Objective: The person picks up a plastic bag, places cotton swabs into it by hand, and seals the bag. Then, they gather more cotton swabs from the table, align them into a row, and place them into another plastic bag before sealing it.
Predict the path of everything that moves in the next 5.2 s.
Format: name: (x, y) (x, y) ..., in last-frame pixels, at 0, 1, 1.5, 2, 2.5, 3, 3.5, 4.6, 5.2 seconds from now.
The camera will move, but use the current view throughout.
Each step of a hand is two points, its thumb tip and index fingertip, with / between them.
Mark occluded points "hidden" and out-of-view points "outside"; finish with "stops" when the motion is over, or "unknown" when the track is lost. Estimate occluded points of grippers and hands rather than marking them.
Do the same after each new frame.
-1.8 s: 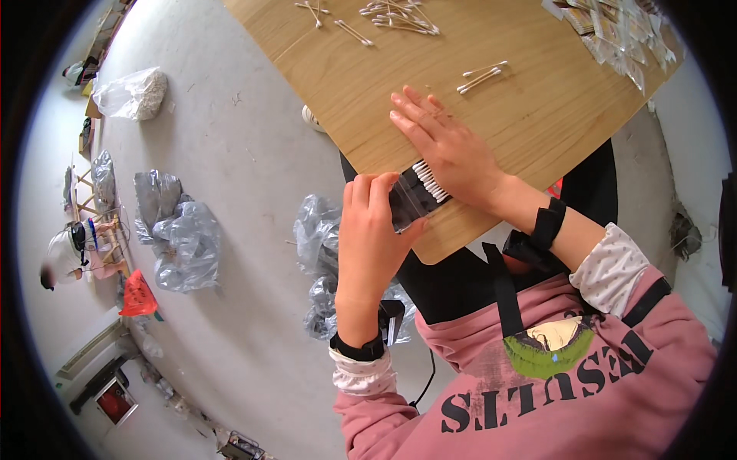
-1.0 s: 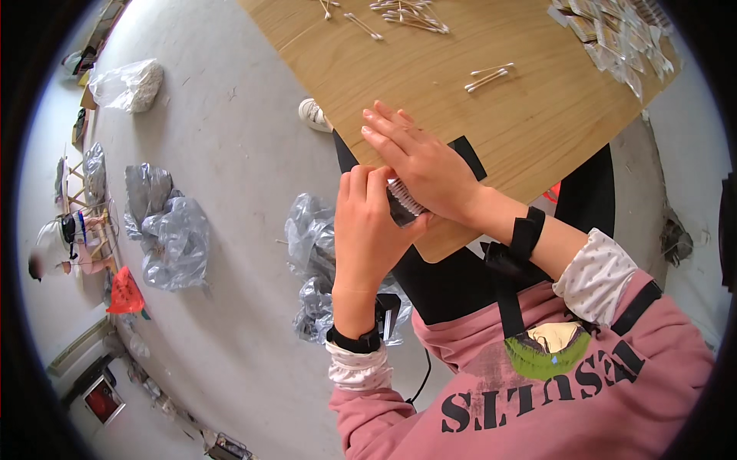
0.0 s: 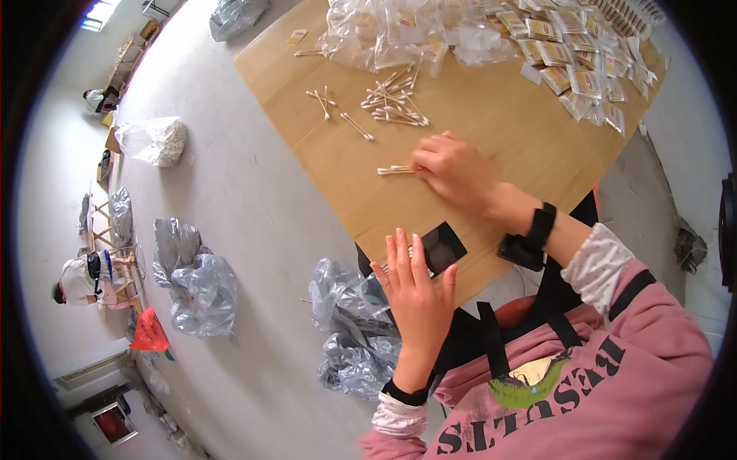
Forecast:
bunch of cotton swabs: (394, 99) (443, 161) (440, 161) (456, 167) (460, 181) (473, 183) (459, 185) (473, 200) (478, 207)
pair of cotton swabs: (398, 170) (425, 178) hidden hidden hidden hidden hidden hidden hidden
small bunch of cotton swabs: hidden hidden hidden hidden (435, 173) (442, 175) stops
left hand: (450, 266)/(416, 237) (448, 231)/(420, 195) (444, 190)/(403, 143) (439, 187)/(436, 173) (461, 208)/(460, 194) (470, 214)/(446, 173) (460, 227)/(432, 180) (505, 225)/(454, 187) (501, 233)/(456, 196)
right hand: (421, 173)/(420, 170) (459, 186)/(436, 155) (463, 166)/(436, 139) (479, 156)/(474, 150) (467, 157)/(466, 156) (484, 195)/(478, 164) (471, 200)/(467, 182) (480, 178)/(479, 174) (535, 173)/(535, 166)

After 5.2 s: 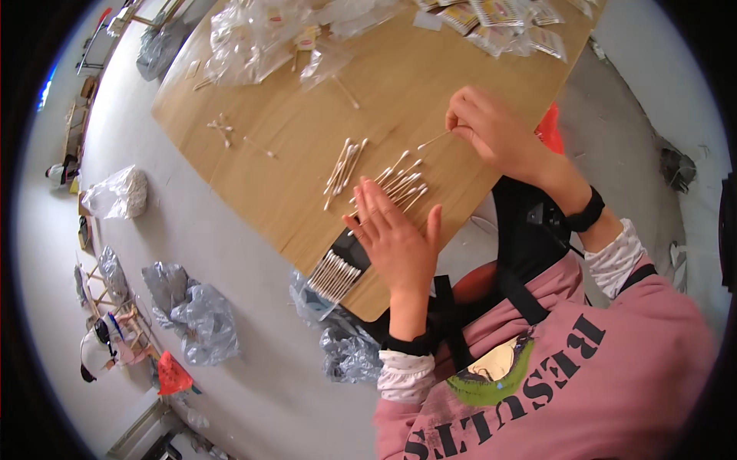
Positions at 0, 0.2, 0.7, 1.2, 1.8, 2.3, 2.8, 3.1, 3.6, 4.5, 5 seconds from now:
bunch of cotton swabs: (397, 187) (394, 191) (395, 188) (400, 190) (396, 196) (400, 194) (405, 191) (406, 190) (400, 201) stops
single cotton swab: (436, 139) (473, 143) hidden hidden hidden hidden hidden hidden hidden hidden hidden
left hand: (437, 205)/(371, 182) (427, 208)/(365, 184) (438, 200)/(359, 173) (444, 197)/(364, 174) (430, 219)/(352, 200) unknown
right hand: (459, 130)/(455, 122) (498, 146)/(502, 140) (587, 122)/(588, 106) (426, 167)/(415, 147) (423, 158)/(407, 149) (453, 127)/(450, 123) (405, 154)/(393, 151) (437, 145)/(424, 138) (426, 173)/(407, 146) (389, 175)/(373, 138) unknown

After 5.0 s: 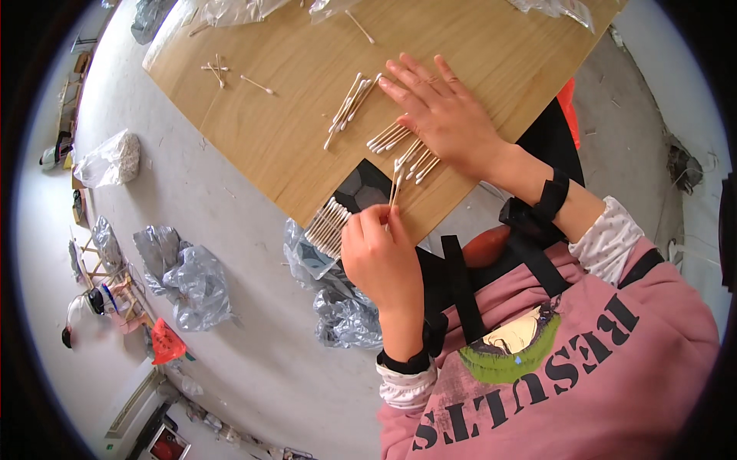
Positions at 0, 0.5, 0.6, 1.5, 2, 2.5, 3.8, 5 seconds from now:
bunch of cotton swabs: (408, 149) (409, 147) (404, 150) (421, 141) (404, 140) (404, 137) (410, 144) (424, 154)
left hand: (393, 212)/(387, 216) (419, 215)/(415, 219) (427, 191)/(424, 193) (480, 162)/(391, 120) (352, 186)/(325, 149) (321, 177)/(311, 135) (466, 170)/(368, 137) (484, 175)/(391, 142)

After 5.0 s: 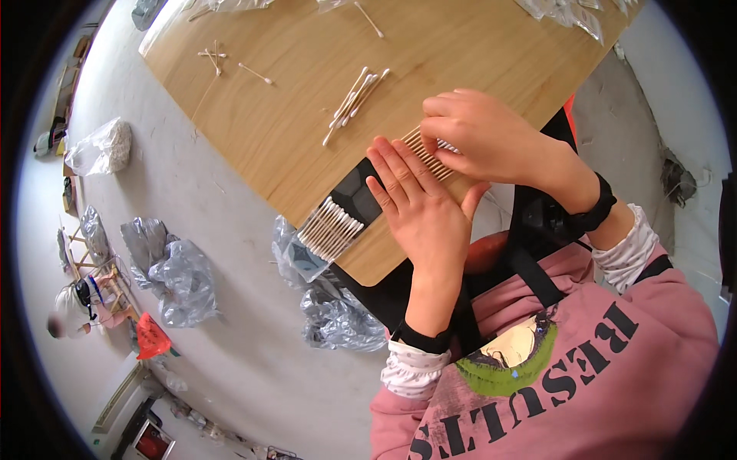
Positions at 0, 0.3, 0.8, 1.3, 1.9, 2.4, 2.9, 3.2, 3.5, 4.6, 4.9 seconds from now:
right hand: (441, 148)/(443, 144) (441, 144)/(444, 139) (499, 168)/(502, 157) (486, 147)/(486, 155) (477, 146)/(472, 160) (472, 141)/(466, 153) (470, 139)/(463, 148) (469, 142)/(462, 149) (468, 136)/(457, 139) (461, 130)/(453, 135) (457, 129)/(450, 132)

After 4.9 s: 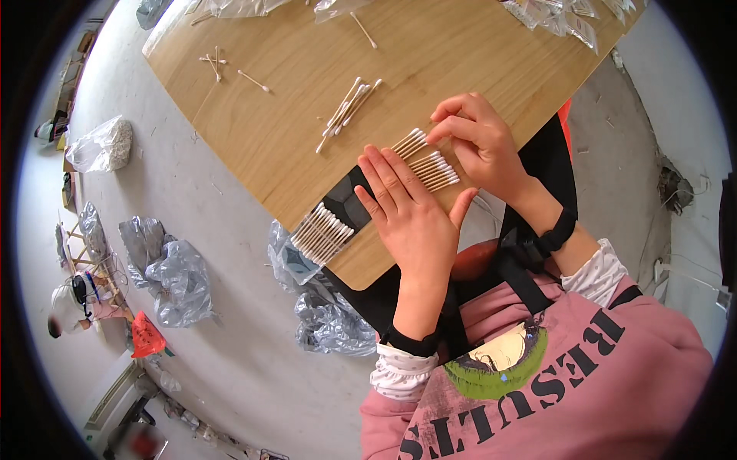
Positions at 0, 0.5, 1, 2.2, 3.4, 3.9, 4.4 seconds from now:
small clear plastic bag: (314, 244) (314, 244) (314, 244) (314, 244) (314, 244) (333, 226) (334, 225)
row of cotton swabs: (322, 236) (322, 236) (322, 236) (322, 236) (322, 236) (339, 220) (338, 221)
bunch of cotton swabs: (423, 164) (422, 164) (423, 180) (380, 198) (390, 189) (362, 203) (356, 207)
pair of cotton swabs: hidden (403, 141) (383, 122) stops
right hand: (449, 138)/(441, 141) (448, 137)/(439, 139) (412, 114)/(409, 99) (377, 155)/(340, 124) (382, 152)/(342, 127) (351, 166)/(312, 145) (342, 171)/(309, 148)

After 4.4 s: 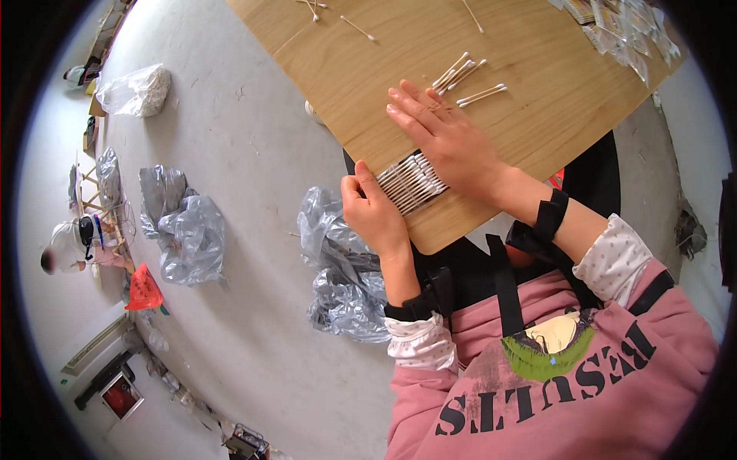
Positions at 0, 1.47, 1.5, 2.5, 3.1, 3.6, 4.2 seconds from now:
small clear plastic bag: (400, 190) hidden hidden (391, 193) (372, 203) (373, 199) (385, 199)
row of cotton swabs: (405, 186) hidden hidden (395, 191) (375, 196) (376, 193) (392, 195)
bunch of cotton swabs: (431, 174) hidden hidden (403, 186) (383, 192) (382, 190) (399, 190)
small yellow and white paper label: hidden hidden hidden hidden outside (514, 153) (490, 208)
left hand: (356, 162)/(372, 194) (361, 162)/(377, 190) (360, 162)/(376, 189) (349, 177)/(366, 204) (468, 212)/(401, 167) (459, 207)/(400, 165) (495, 226)/(471, 198)
right hand: (421, 137)/(395, 107) (369, 166)/(349, 130) (370, 163)/(351, 128) (415, 159)/(400, 127) (534, 27)/(539, 1) (530, 186)/(518, 152) (496, 203)/(495, 183)

